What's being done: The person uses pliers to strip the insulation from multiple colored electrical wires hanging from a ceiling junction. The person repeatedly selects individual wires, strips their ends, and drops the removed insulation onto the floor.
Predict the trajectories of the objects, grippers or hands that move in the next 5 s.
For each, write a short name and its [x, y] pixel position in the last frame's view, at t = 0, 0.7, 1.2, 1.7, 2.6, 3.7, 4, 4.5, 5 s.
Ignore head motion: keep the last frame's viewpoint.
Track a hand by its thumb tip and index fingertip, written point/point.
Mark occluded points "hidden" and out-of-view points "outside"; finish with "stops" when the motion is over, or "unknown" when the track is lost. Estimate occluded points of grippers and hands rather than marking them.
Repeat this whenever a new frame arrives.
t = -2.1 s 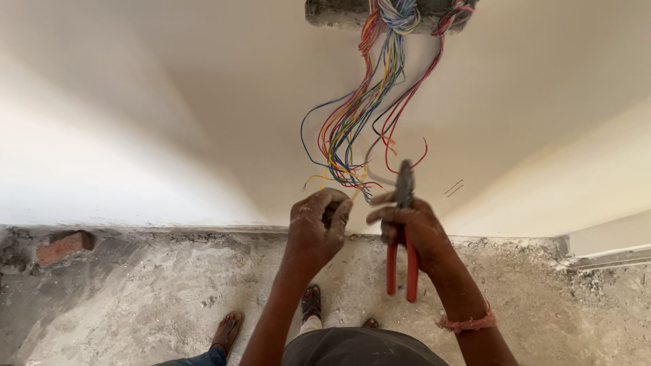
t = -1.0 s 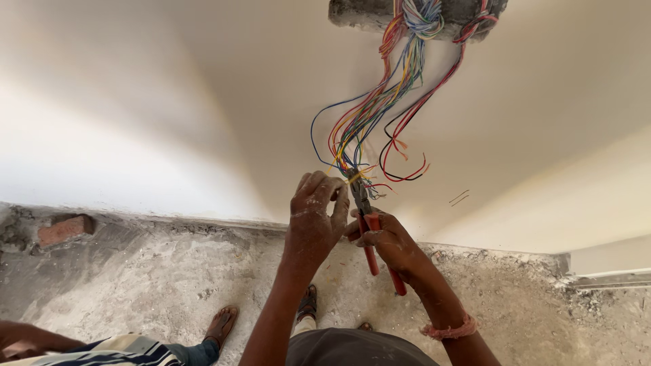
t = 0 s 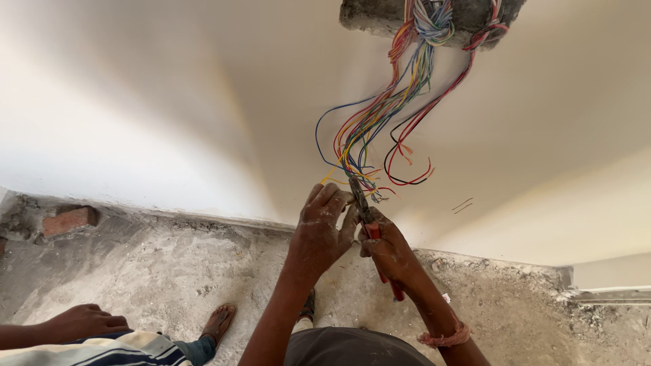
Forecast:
red-handled pliers: [372, 232] [372, 229] [374, 231] [395, 224] [389, 194] [379, 205] [390, 203] stops
yellow wire: [334, 180] [335, 181] [343, 173] [363, 180] [363, 153] [349, 168] [357, 167] stops
left hand: [355, 209]/[350, 203] [355, 206]/[351, 198] [360, 203]/[358, 191] [339, 162]/[341, 198] [343, 166]/[344, 168] [339, 163]/[334, 188] [341, 162]/[336, 183] [353, 164]/[343, 190] [349, 157]/[341, 182]
right hand: [365, 245]/[366, 245] [363, 243]/[358, 226] [371, 247]/[363, 233] [393, 250]/[385, 231] [385, 182]/[384, 183] [374, 197]/[375, 196] [368, 205]/[374, 200] [369, 205]/[368, 201] [364, 198]/[370, 205]

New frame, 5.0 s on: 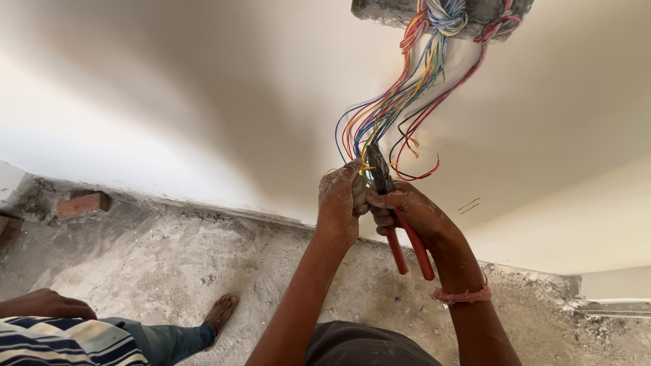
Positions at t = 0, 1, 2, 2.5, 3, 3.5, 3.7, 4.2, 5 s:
red-handled pliers: [392, 203] [379, 200] [383, 246] [379, 227] [386, 229] [375, 238] [369, 233] [373, 232] [418, 224]
yellow wire: [364, 167] [354, 148] [349, 164] [339, 171] [338, 173] [341, 165] [344, 161] [337, 167] [387, 202]
left hand: [358, 156]/[349, 179] [323, 160]/[320, 169] [341, 165]/[349, 179] [345, 194]/[353, 199] [357, 198]/[352, 200] [352, 187]/[352, 187] [350, 182]/[348, 185] [342, 195]/[341, 197] [384, 171]/[393, 165]
right hand: [372, 197]/[376, 204] [375, 176]/[385, 179] [372, 252]/[361, 244] [366, 229]/[359, 221] [371, 219]/[368, 231] [372, 245]/[355, 227] [365, 248]/[351, 236] [369, 238]/[357, 238] [416, 225]/[401, 224]

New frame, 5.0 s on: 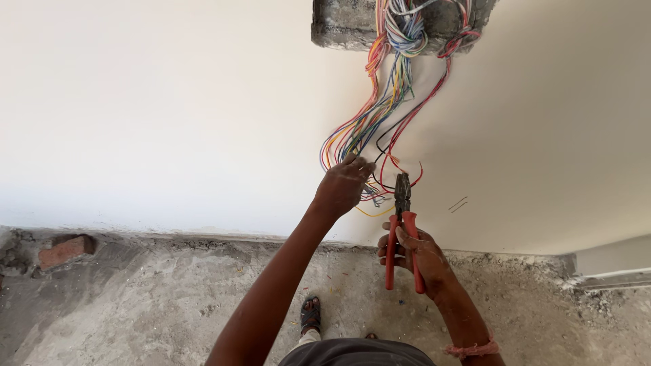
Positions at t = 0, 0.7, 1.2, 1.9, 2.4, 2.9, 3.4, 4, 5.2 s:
red-handled pliers: [403, 224] [407, 234] [404, 239] [413, 226] [388, 200] [396, 210] [406, 178] [404, 209] [376, 223]
blue wires: [321, 153] [321, 153] [354, 150] [332, 151] [297, 187] [239, 163] [348, 206] [319, 169] [292, 170]
left hand: [362, 176]/[371, 168] [351, 181]/[356, 176] [358, 182]/[354, 188] [319, 164]/[323, 152] [294, 218]/[307, 226] [246, 181]/[257, 164] [394, 226]/[381, 170] [326, 163]/[337, 187] [343, 196]/[341, 195]
right hand: [400, 225]/[386, 226] [401, 233]/[389, 236] [398, 239]/[386, 242] [408, 233]/[392, 225] [370, 230]/[361, 205] [389, 237]/[382, 214] [406, 213]/[388, 188] [393, 234]/[388, 217] [366, 226]/[364, 223]

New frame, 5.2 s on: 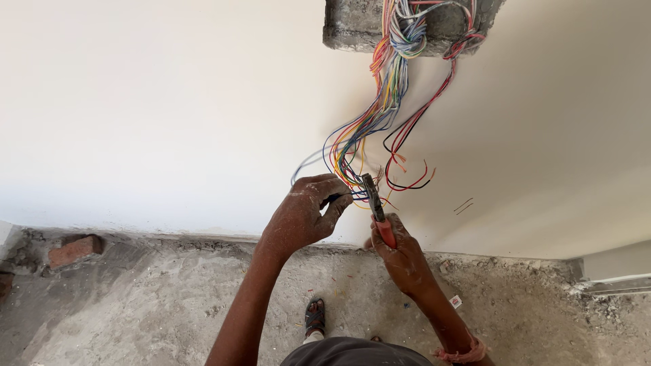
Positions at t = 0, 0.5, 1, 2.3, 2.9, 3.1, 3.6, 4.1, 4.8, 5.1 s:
red-handled pliers: [382, 224] [384, 227] [380, 236] [382, 226] [386, 230] [383, 231] [375, 244] [379, 228] stops
blue wires: [309, 166] [312, 163] [326, 154] [316, 162] [315, 162] [318, 160] [336, 153] [326, 168] [327, 173] [319, 171]
left hand: [351, 196]/[348, 196] [352, 194]/[351, 189] [361, 190]/[358, 189] [360, 190]/[348, 182] [362, 187]/[354, 173] [359, 181]/[348, 173] [353, 171]/[338, 171] [360, 200]/[349, 204] stops
right hand: [372, 227]/[370, 224] [368, 230]/[374, 249] [371, 241]/[362, 256] [376, 235]/[372, 238] [371, 233]/[373, 238] [366, 235]/[371, 241] [367, 260]/[369, 261] [368, 240]/[365, 235] [370, 233]/[366, 232] [368, 234]/[365, 233]

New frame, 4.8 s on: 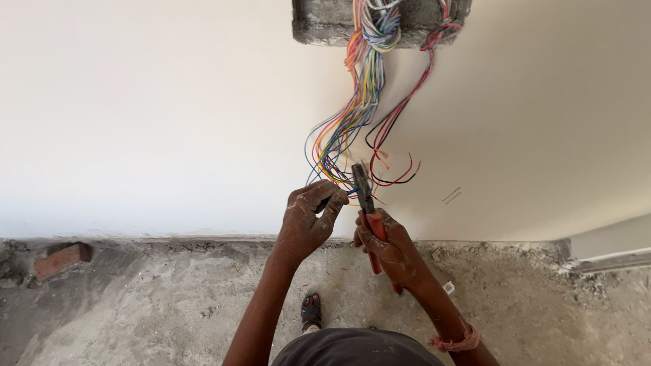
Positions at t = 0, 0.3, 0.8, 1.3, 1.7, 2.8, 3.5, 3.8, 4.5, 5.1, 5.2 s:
red-handled pliers: [371, 221] [370, 222] [373, 223] [373, 225] [380, 235] [367, 219] [365, 219] [366, 222] [370, 224] [390, 220] [386, 219]
blue wires: [313, 171] [305, 169] [303, 168] [302, 166] [318, 161] [323, 174] [311, 168] [311, 171] [334, 190] [358, 177] [355, 176]
left hand: [345, 193]/[341, 199] [346, 194]/[341, 201] [349, 195]/[344, 201] [337, 188]/[337, 194] [322, 172]/[320, 177] [335, 182]/[327, 183] [344, 196]/[338, 191] [348, 201]/[341, 197] [344, 201]/[343, 206] [346, 193]/[348, 186] [341, 192]/[347, 184]
right hand: [361, 228]/[357, 228] [359, 230]/[356, 229] [359, 234]/[363, 235] [363, 238]/[365, 240] [369, 242]/[367, 248] [357, 226]/[353, 224] [358, 231]/[366, 239] [355, 230]/[362, 238] [359, 236]/[361, 224] [379, 217]/[386, 212] [377, 216]/[386, 212]

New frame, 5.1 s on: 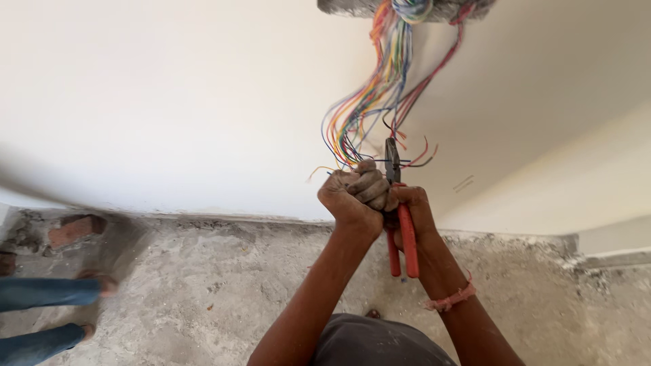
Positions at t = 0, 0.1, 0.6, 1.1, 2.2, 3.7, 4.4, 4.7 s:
red-handled pliers: [399, 206] [394, 206] [402, 201] [433, 191] [414, 168] [450, 227] [434, 230] [422, 232]
blue wires: [368, 161] [365, 160] [371, 159] [384, 177] [376, 125] [340, 204] [345, 199] [365, 205]
left hand: [355, 176]/[358, 170] [351, 176]/[357, 168] [365, 178]/[361, 180] [376, 185]/[368, 165] [347, 113]/[354, 141] [349, 223]/[340, 207] [364, 183]/[369, 180] [395, 201]/[398, 200]
right hand: [388, 203]/[395, 198] [385, 202]/[394, 199] [399, 198]/[399, 192] [426, 206]/[437, 186] [407, 181]/[408, 168] [446, 221]/[453, 216] [431, 224]/[435, 219] [421, 216]/[411, 217]

